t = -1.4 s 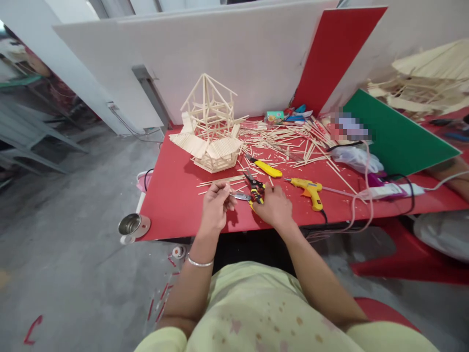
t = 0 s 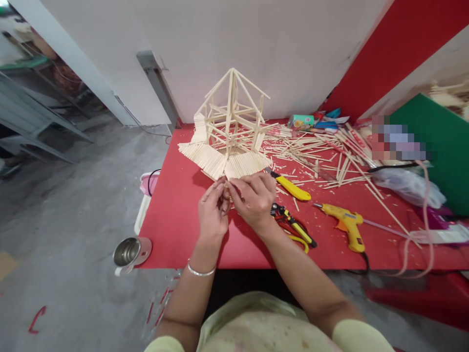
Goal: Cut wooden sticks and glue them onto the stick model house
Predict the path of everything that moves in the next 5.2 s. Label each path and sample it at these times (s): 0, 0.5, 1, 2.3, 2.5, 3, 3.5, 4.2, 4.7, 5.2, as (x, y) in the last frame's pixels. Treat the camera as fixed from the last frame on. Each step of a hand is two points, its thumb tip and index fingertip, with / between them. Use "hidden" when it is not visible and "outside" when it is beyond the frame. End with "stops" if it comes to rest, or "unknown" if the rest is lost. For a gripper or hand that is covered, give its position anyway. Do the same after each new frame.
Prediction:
yellow hot glue gun: (347, 221) (347, 221) (347, 221) (347, 221) (347, 221) (347, 221) (347, 221) (347, 221) (347, 219) (356, 176)
short wooden stick piece: (226, 177) (226, 176) (226, 176) (227, 175) (226, 175) (226, 175) (226, 182) (274, 219) (266, 212) (231, 198)
left hand: (224, 184)/(226, 182) (224, 184)/(226, 178) (224, 185)/(225, 178) (225, 186)/(225, 178) (225, 186)/(225, 178) (225, 186)/(225, 179) (225, 191)/(227, 193) (275, 215)/(270, 213) (272, 218)/(264, 213) (236, 204)/(235, 204)
right hand: (231, 187)/(230, 182) (231, 186)/(230, 181) (231, 185)/(230, 179) (231, 184)/(232, 177) (231, 184)/(230, 179) (231, 184)/(230, 179) (233, 194)/(230, 187) (282, 227)/(281, 220) (352, 237)/(360, 231) (327, 207)/(338, 190)

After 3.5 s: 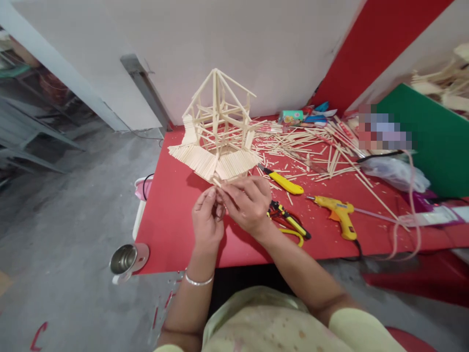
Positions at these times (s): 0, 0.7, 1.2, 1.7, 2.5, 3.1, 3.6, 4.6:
yellow hot glue gun: (337, 210) (337, 210) (339, 210) (339, 167) (248, 150) (249, 152) (253, 158) (327, 209)
short wooden stick piece: (217, 182) (267, 215) (258, 208) (222, 197) (216, 180) stops
left hand: (216, 191)/(219, 193) (267, 211)/(263, 210) (263, 214)/(256, 210) (227, 203)/(227, 203) (219, 186)/(219, 189) (218, 185)/(219, 188) (219, 184)/(219, 188) (221, 188)/(220, 192)
right hand: (225, 194)/(222, 187) (275, 222)/(274, 215) (344, 227)/(352, 220) (313, 199)/(323, 182) (254, 166)/(261, 145) (255, 168)/(262, 146) (261, 173)/(267, 152) (322, 219)/(334, 214)

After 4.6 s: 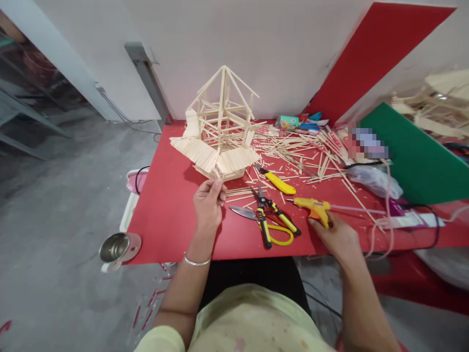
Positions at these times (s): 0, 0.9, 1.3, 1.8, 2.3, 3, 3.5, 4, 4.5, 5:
short wooden stick piece: (218, 174) (226, 191) (224, 192) (217, 174) (217, 171) (216, 170) (216, 169) (217, 168) stops
left hand: (221, 180)/(219, 184) (226, 195)/(231, 198) (221, 187)/(222, 191) (209, 180)/(213, 180) (207, 182)/(211, 185) (208, 182)/(212, 185) (208, 182)/(212, 185) (210, 183)/(213, 184) (218, 188)/(216, 172) (219, 187)/(218, 170)
right hand: (311, 217)/(321, 214) (237, 200)/(226, 196) (231, 200)/(226, 194) (223, 183)/(220, 179) (220, 180)/(218, 176) (221, 179)/(219, 174) (222, 177)/(221, 175) (222, 178)/(223, 178) (222, 178)/(223, 178) (224, 177)/(227, 175)

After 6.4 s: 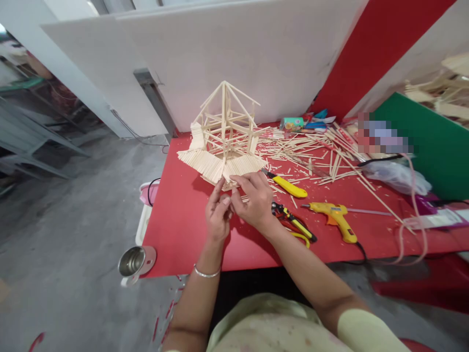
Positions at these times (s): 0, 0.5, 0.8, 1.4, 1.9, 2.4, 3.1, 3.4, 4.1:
right hand: (237, 189)/(231, 177) (241, 182)/(240, 186) (241, 186)/(240, 187) (241, 190)/(238, 193) (237, 191)/(238, 193) (234, 192)/(231, 194) (235, 193)/(238, 200) (239, 190)/(232, 178) (236, 190)/(227, 178)

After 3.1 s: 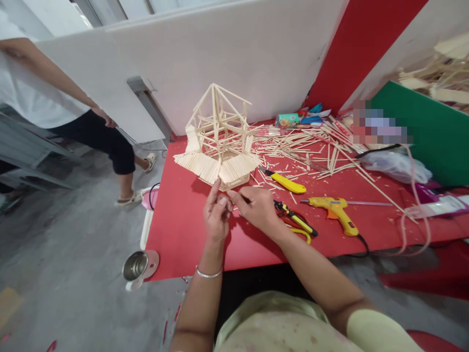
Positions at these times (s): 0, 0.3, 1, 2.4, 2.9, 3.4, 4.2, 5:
yellow hot glue gun: (334, 208) (334, 208) (334, 208) (334, 208) (334, 208) (334, 208) (347, 206) (271, 195)
left hand: (224, 198)/(220, 179) (225, 198)/(220, 180) (227, 198)/(222, 180) (224, 193)/(222, 195) (233, 190)/(233, 187) unknown
right hand: (231, 193)/(235, 199) (235, 189)/(227, 178) (232, 189)/(223, 178) (240, 198)/(236, 197) (246, 206)/(241, 206) (298, 215)/(294, 210) (336, 220)/(340, 215) (262, 199)/(268, 202)

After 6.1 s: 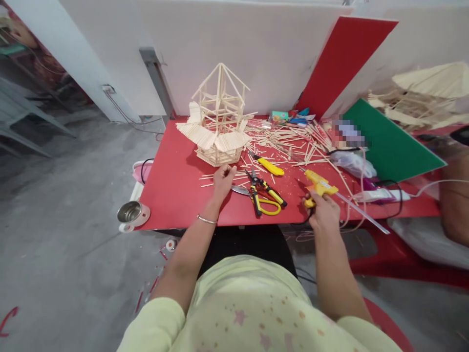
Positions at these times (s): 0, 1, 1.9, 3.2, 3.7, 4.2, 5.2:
yellow utility knife: (268, 165) (268, 165) (268, 165) (268, 165) (268, 165) (268, 165) (271, 149)
left hand: (238, 167)/(233, 177) (229, 159)/(244, 169) (238, 168)/(236, 174) (248, 171)/(250, 175) (242, 174)/(242, 178) (246, 173)/(245, 174) (234, 165)/(235, 171)
right hand: (309, 189)/(316, 194) (247, 172)/(246, 160) (275, 158)/(279, 168) (254, 171)/(245, 170) (249, 178)/(242, 170) (255, 174)/(249, 172) (275, 157)/(277, 151)

